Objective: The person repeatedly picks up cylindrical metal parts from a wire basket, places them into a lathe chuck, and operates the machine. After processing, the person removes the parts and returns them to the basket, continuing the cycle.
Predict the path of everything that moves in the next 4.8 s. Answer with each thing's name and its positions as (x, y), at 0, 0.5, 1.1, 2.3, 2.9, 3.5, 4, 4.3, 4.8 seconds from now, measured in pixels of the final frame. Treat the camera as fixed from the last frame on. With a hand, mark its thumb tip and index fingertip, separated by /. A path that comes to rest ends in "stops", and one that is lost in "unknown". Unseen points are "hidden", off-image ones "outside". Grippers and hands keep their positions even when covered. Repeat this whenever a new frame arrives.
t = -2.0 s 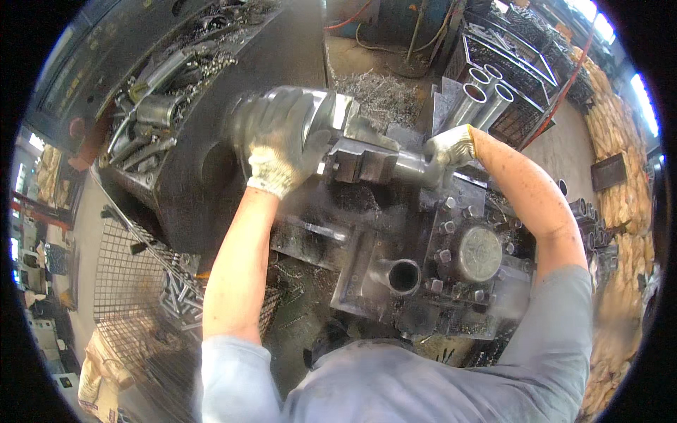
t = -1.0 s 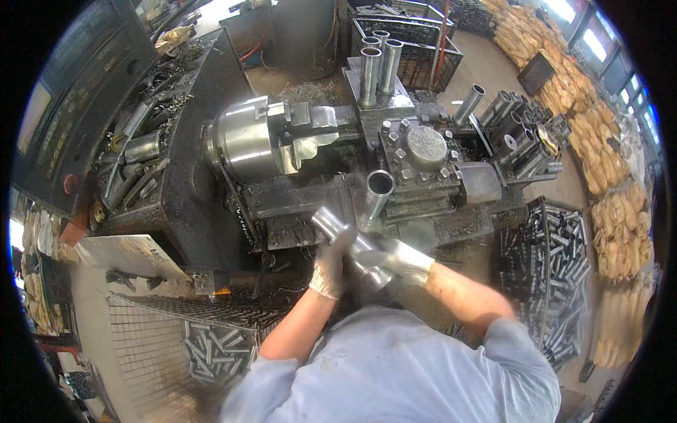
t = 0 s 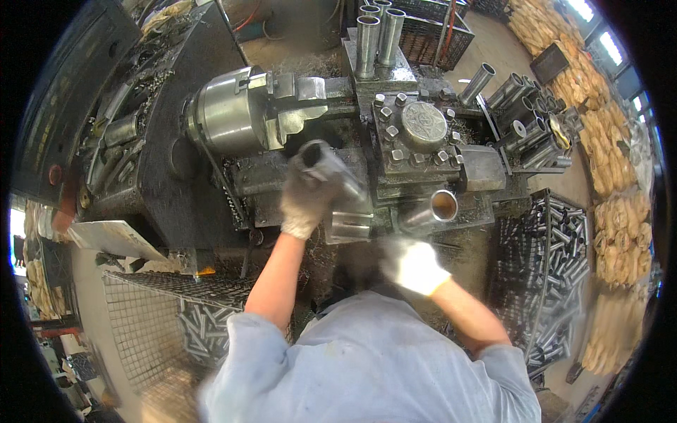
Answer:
flared steel tube: (429, 211) (429, 211) (429, 211) (429, 211) (429, 211) (424, 214) (312, 419) outside outside
flared steel tube: (332, 172) (288, 228) (316, 133) (336, 97) (336, 97) (336, 97) hidden hidden hidden
steel half sleeve: (298, 246) (278, 236) hidden hidden hidden hidden hidden hidden hidden
steel half sleeve: (350, 225) (351, 208) (361, 131) hidden hidden hidden hidden hidden hidden
left hand: (340, 180)/(315, 156) (253, 206)/(290, 203) (330, 167)/(326, 149) (196, 281)/(204, 278) (92, 133)/(70, 122) (352, 323)/(341, 318) (354, 412)/(347, 411) outside (476, 409)/(484, 402)
right hand: (386, 258)/(384, 239) (350, 219)/(355, 207) (372, 176)/(351, 102) (385, 83)/(379, 57) (498, 205)/(500, 193) (421, 225)/(423, 193) (319, 398)/(304, 391) outside outside

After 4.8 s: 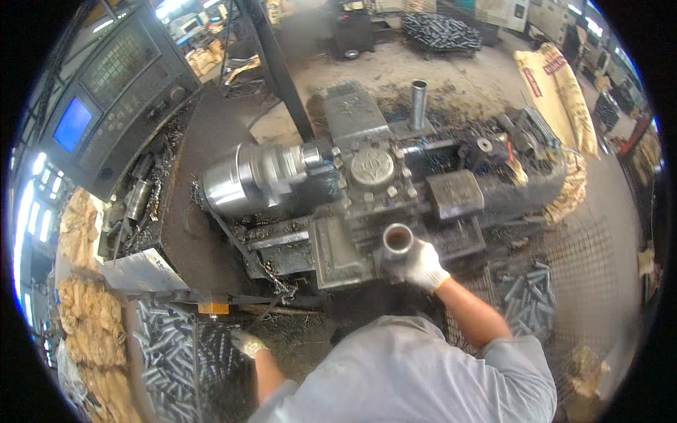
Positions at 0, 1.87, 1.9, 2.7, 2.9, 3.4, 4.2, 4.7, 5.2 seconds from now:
flared steel tube: (397, 245) (396, 245) (396, 245) (396, 245) (396, 245) (361, 284) (286, 282) (291, 272) (292, 189)
flared steel tube: (311, 158) (326, 148) (328, 144) (344, 262) (468, 308) hidden hidden hidden hidden
steel half sleeve: hidden hidden hidden (332, 275) (315, 282) (324, 297) (284, 289) (288, 281) hidden
steel half sleeve: hidden (343, 147) (345, 143) (344, 253) (344, 253) (344, 253) (351, 249) (335, 250) (328, 190)
left hand: (237, 328)/(229, 331) (258, 175)/(241, 143) (259, 172)/(244, 141) (318, 256)/(332, 254) (297, 260)/(320, 260) (310, 267)/(333, 272) (274, 261)/(296, 263) (275, 255)/(298, 253) (346, 237)/(345, 223)
right hand: (383, 264)/(393, 240) (357, 154)/(354, 144) (364, 142)/(361, 133) (370, 300)/(384, 287) (480, 334)/(490, 314) (366, 280)/(356, 256) (352, 265)/(353, 236) (333, 251)/(345, 241) (324, 222)/(315, 168)

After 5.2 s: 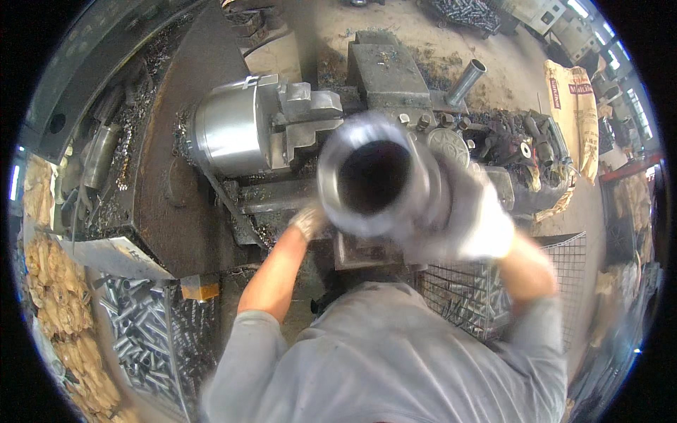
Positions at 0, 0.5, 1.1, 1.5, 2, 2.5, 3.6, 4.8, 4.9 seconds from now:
flared steel tube: (381, 180) (351, 110) (347, 104) (347, 112) (347, 112) hidden hidden hidden hidden
left hand: (363, 210)/(361, 193) (260, 264)/(263, 261) (200, 297)/(207, 290) (178, 263)/(153, 259) (175, 42)/(141, 20) outside outside (159, 385)/(169, 390) (167, 395)/(175, 400)
right hand: (406, 225)/(404, 150) (378, 131)/(367, 110) (356, 121)/(344, 94) (449, 191)/(440, 164) (390, 283)/(381, 262) (298, 361)/(291, 353) (240, 415)/(237, 409) (134, 336)/(137, 333) (142, 347)/(146, 343)

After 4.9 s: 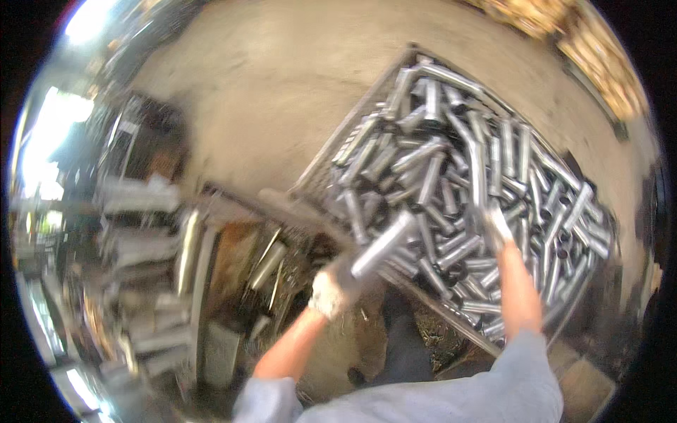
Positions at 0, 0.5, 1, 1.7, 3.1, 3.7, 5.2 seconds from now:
flared steel tube: hidden hidden (147, 413) (147, 413) (151, 397) outside outside
flared steel tube: (381, 246) outside outside outside outside outside outside
flared steel tube: (479, 178) outside outside stops
left hand: (375, 276)/(353, 264) outside outside outside (159, 422)/(150, 422) outside outside
right hand: (468, 207)/(466, 209) outside/(241, 416) outside outside (159, 398)/(161, 390) outside outside

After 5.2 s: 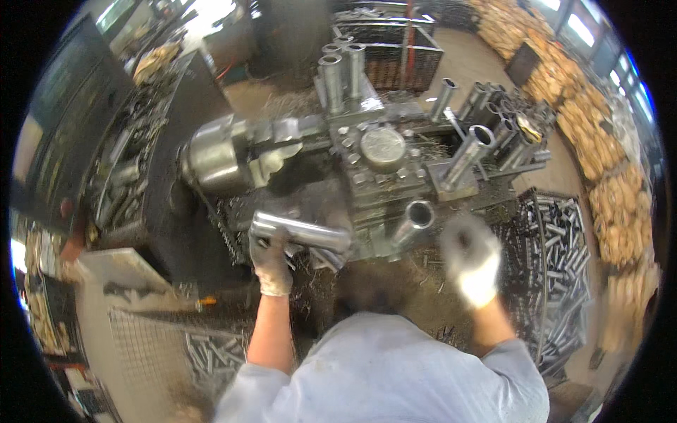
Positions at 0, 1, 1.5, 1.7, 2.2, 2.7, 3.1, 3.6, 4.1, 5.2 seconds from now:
flared steel tube: (467, 158) (467, 158) (467, 158) (467, 158) (467, 158) (467, 158) (467, 158) (457, 139) outside outside
flared steel tube: (301, 233) (291, 107) (313, 140) (307, 139) (312, 137) (308, 133) (308, 133) (308, 133) hidden hidden
left hand: (281, 226)/(277, 213) (248, 239)/(256, 229) (229, 316)/(233, 312) (214, 322)/(208, 320) (197, 319)/(209, 321) (135, 261)/(125, 254) (98, 167)/(75, 160) (344, 350)/(336, 345) outside outside
right hand: (436, 234)/(439, 227) (322, 104)/(303, 83) (330, 153)/(327, 138) (320, 160)/(323, 146) (320, 151)/(319, 143) (463, 118)/(461, 84) (518, 208)/(520, 196) (443, 144)/(448, 128) outside unknown

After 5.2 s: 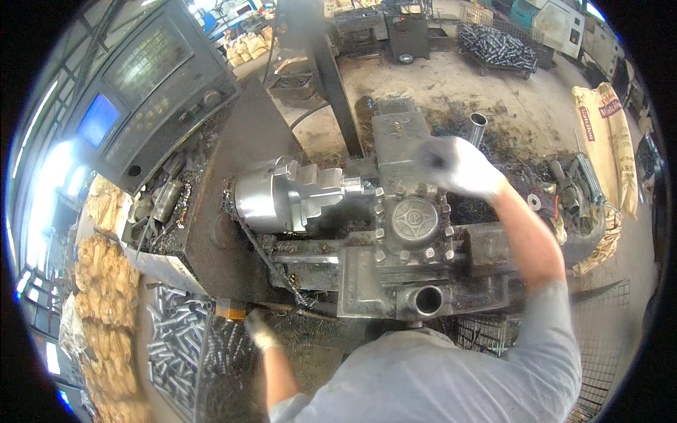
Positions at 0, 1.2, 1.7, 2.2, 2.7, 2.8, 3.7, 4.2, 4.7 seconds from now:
flared steel tube: (355, 187) (348, 188) (364, 182) (321, 281) (502, 365) (511, 368) hidden hidden hidden
flared steel tube: (420, 301) (420, 301) (420, 301) (420, 301) (420, 301) (420, 301) (295, 291) (355, 165) (355, 182)
steel half sleeve: hidden hidden hidden hidden (370, 294) (370, 294) (344, 274) (367, 161) hidden
left hand: (250, 307)/(248, 304) (281, 195)/(262, 172) (286, 195)/(265, 172) (354, 275)/(349, 249) (338, 287)/(356, 288) (337, 287)/(355, 289) (292, 264)/(317, 259) (290, 281)/(301, 272) (247, 323)/(256, 319)
right hand: (424, 175)/(421, 165) (364, 193)/(367, 175) (398, 184)/(400, 172) (359, 298)/(375, 249) (489, 380)/(502, 367) (502, 378)/(516, 368) (342, 294)/(360, 274) (385, 168)/(372, 148) (378, 202)/(376, 180)

